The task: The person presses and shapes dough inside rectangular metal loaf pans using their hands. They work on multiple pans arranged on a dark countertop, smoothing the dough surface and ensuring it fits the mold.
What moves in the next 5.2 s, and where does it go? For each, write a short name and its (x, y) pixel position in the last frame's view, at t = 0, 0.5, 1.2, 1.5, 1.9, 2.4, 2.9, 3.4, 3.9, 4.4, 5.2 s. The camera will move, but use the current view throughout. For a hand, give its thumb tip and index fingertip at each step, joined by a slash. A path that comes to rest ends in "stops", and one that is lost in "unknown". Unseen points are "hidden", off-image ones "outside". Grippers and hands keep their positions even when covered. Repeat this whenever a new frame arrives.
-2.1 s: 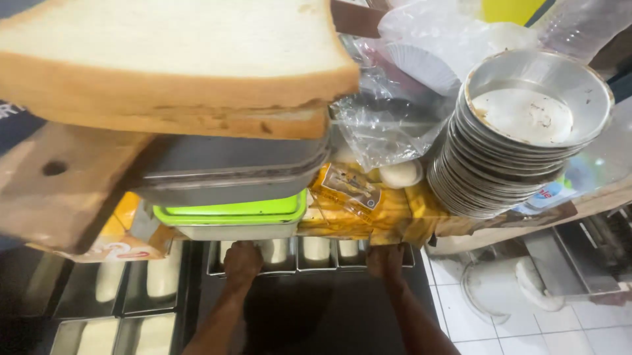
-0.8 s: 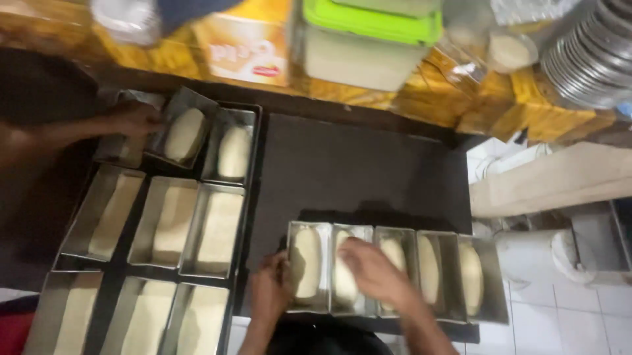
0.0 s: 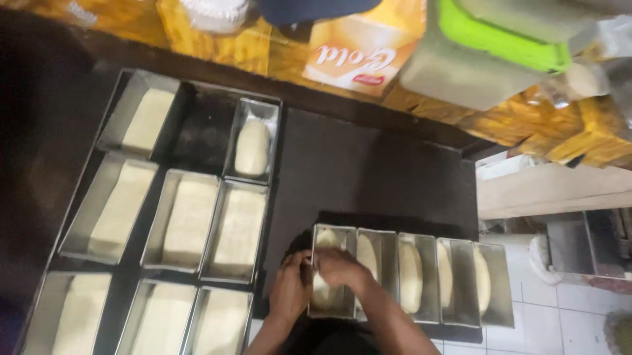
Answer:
right hand: (319, 264)/(318, 271) (319, 274)/(319, 281) (319, 256)/(317, 263) (310, 260)/(312, 264) (312, 307)/(307, 301) (317, 254)/(316, 258) (330, 278)/(334, 280) (318, 311)/(326, 308) (322, 258)/(317, 259) (307, 303)/(310, 299) (341, 249)/(337, 255)

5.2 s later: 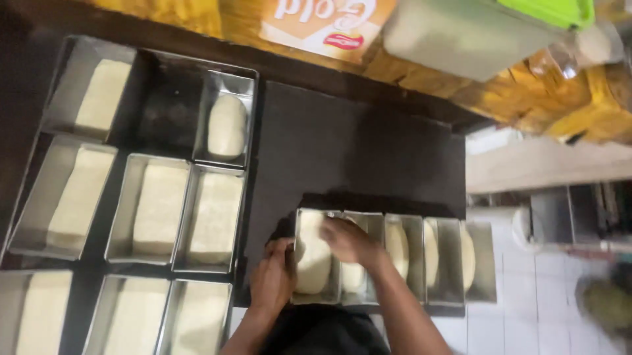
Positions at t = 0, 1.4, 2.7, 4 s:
left hand: (290, 261)/(296, 240) (342, 257)/(338, 251) stops
right hand: (326, 231)/(322, 238) (348, 263)/(346, 264) (353, 257)/(357, 257) (342, 222)/(340, 227)

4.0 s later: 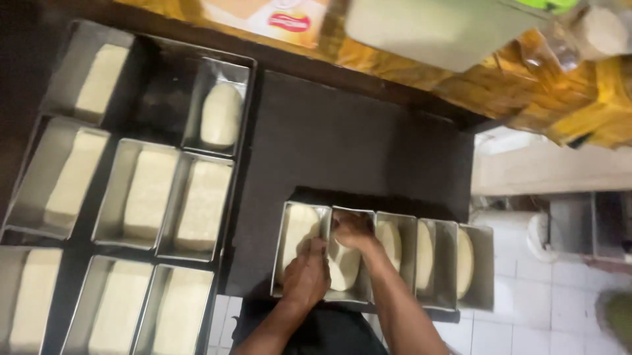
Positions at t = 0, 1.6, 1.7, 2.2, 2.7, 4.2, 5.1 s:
left hand: (323, 261)/(324, 250) (322, 261)/(320, 247) (321, 263)/(319, 247) (325, 262)/(324, 252) (324, 262)/(325, 249) (350, 273)/(356, 253) (370, 281)/(371, 269)
right hand: (333, 223)/(330, 227) (347, 260)/(353, 260) (347, 270)/(355, 266) (332, 293)/(337, 295) (332, 238)/(329, 237) (374, 283)/(373, 277) (380, 282)/(381, 283)

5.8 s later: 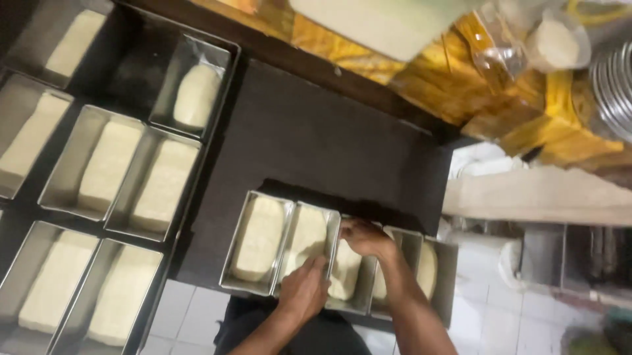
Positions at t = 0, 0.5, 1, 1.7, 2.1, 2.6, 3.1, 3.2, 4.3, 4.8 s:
right hand: (337, 237)/(337, 241) (335, 283)/(341, 292) (337, 246)/(334, 250) (351, 280)/(359, 281) (341, 288)/(344, 293) (338, 252)/(333, 254) (337, 236)/(341, 241) (339, 233)/(339, 239) (345, 245)/(351, 250) (349, 288)/(355, 289)

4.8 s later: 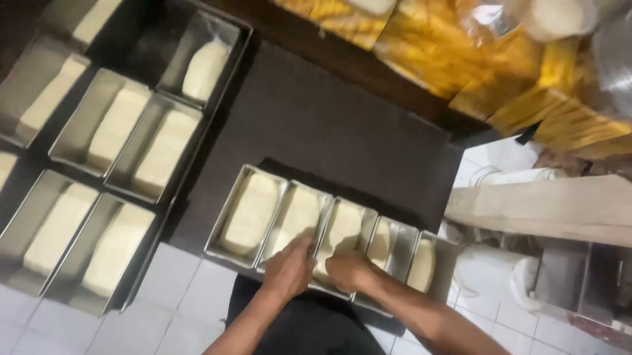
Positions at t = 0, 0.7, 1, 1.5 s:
right hand: (337, 279)/(344, 280) (322, 247)/(320, 256) (333, 213)/(332, 217) (316, 270)/(321, 276)

